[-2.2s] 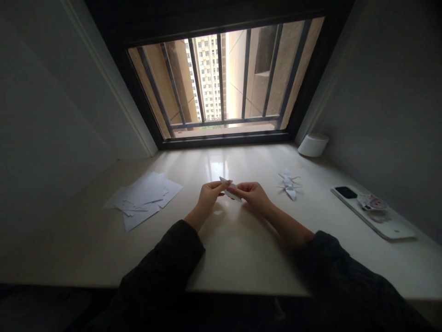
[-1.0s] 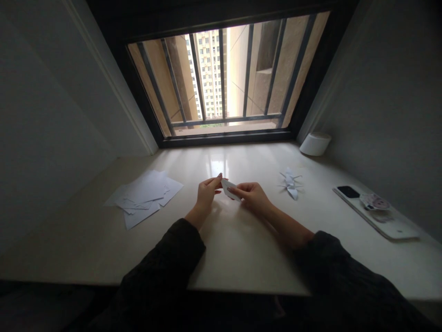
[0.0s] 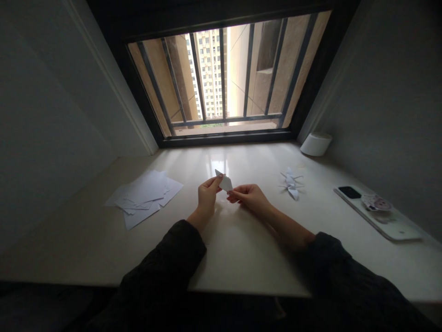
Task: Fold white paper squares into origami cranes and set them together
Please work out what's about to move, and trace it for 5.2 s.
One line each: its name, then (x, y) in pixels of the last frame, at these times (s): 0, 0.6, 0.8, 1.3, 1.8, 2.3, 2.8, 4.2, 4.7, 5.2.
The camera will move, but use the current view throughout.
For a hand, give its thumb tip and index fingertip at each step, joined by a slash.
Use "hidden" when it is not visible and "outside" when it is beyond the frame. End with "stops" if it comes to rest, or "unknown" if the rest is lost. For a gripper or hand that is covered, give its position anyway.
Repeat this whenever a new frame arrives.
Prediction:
small folded white paper: (224, 182) (228, 187) (229, 186) (230, 185) (233, 181) (232, 184) (232, 183) (236, 180) (239, 175) (237, 178)
left hand: (222, 175)/(224, 175) (230, 181)/(230, 187) (233, 183)/(233, 186) (234, 184)/(234, 180) (233, 185)/(232, 179) (229, 181)/(226, 169) (232, 185)/(232, 180) (233, 184)/(230, 182) (229, 184)/(224, 179) (232, 185)/(231, 181)
right hand: (229, 191)/(228, 194) (230, 190)/(231, 186) (230, 191)/(232, 192) (232, 188)/(234, 190) (235, 186)/(237, 178) (235, 185)/(231, 177) (235, 187)/(233, 176) (238, 181)/(237, 181) (244, 176)/(244, 176) (239, 181)/(239, 180)

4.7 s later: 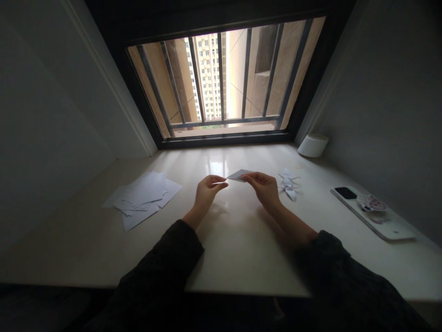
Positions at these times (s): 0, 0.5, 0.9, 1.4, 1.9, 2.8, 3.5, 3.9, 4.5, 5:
left hand: (228, 184)/(223, 180) (231, 186)/(230, 181) (229, 183)/(228, 181) (228, 182)/(226, 179) (232, 182)/(229, 180) (229, 181)/(227, 177) (230, 181)/(226, 174) (231, 181)/(227, 174) (229, 181)/(226, 171) (233, 184)/(228, 174)

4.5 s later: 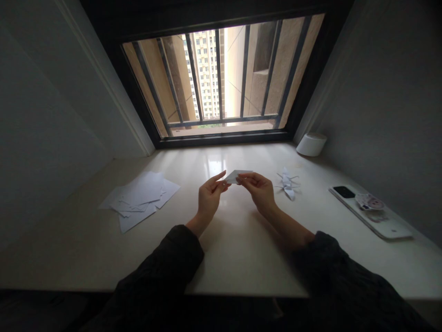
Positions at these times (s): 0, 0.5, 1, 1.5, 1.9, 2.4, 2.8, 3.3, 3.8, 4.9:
small folded white paper: (235, 176) (234, 179) (236, 178) (237, 178) (237, 178) (234, 188) (226, 178) (227, 181) (226, 180) (225, 178)
left hand: (228, 182)/(224, 171) (232, 185)/(227, 175) (232, 183)/(227, 176) (232, 184)/(227, 175) (237, 191)/(229, 177) (234, 187)/(233, 187) (230, 183)/(221, 173) (231, 186)/(231, 177) (232, 188)/(232, 178) (229, 184)/(229, 180)
right hand: (239, 180)/(239, 176) (238, 181)/(240, 181) (236, 183)/(249, 181) (240, 179)/(252, 181) (243, 176)/(250, 177) (240, 182)/(237, 178) (235, 183)/(235, 182) (233, 188)/(231, 179) (235, 187)/(233, 182) (236, 185)/(236, 182)

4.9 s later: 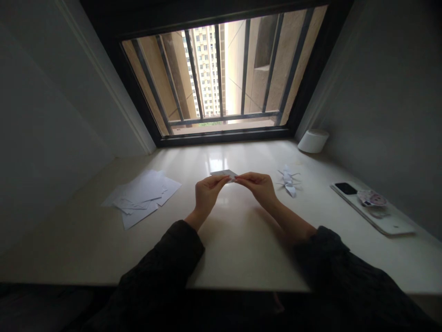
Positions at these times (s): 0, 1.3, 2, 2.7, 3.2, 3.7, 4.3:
left hand: (230, 180)/(229, 177) (229, 181)/(226, 178) (228, 180)/(225, 177) (227, 179)/(225, 177) (227, 178)/(225, 177) (228, 179)/(225, 178) (226, 177)/(212, 182)

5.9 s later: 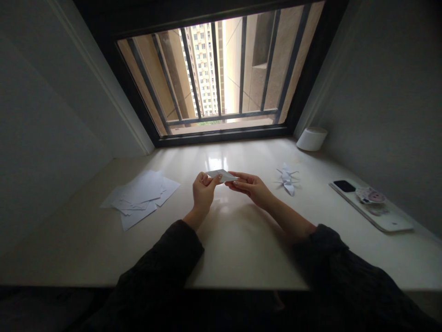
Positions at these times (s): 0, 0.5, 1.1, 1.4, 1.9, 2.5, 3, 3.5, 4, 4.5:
left hand: (221, 176)/(206, 184) (221, 176)/(209, 177) (221, 174)/(209, 168) (221, 174)/(210, 165) (227, 180)/(226, 169) (228, 182)/(229, 176) (228, 180)/(227, 174) stops
right hand: (235, 183)/(229, 172) (233, 179)/(232, 182) (232, 181)/(227, 184) (233, 180)/(229, 181) (235, 178)/(233, 172) (233, 183)/(231, 177) (233, 182)/(232, 178) (233, 180)/(232, 173) stops

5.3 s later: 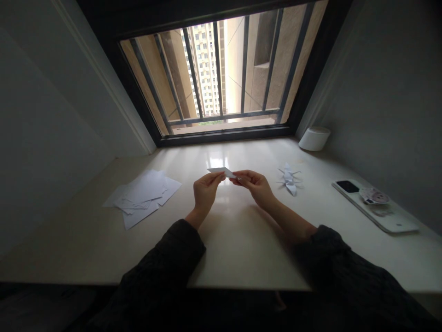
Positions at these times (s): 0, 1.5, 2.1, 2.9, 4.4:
small folded white paper: (223, 172) (224, 174) (225, 174) (224, 172) (234, 178)
left hand: (224, 176)/(224, 172) (230, 179)/(211, 178) (227, 177)/(214, 176) (222, 173)/(208, 174) (229, 179)/(230, 175)
right hand: (238, 177)/(234, 174) (236, 178)/(235, 174) (237, 176)/(236, 173) (236, 178)/(233, 171) (233, 186)/(232, 176)

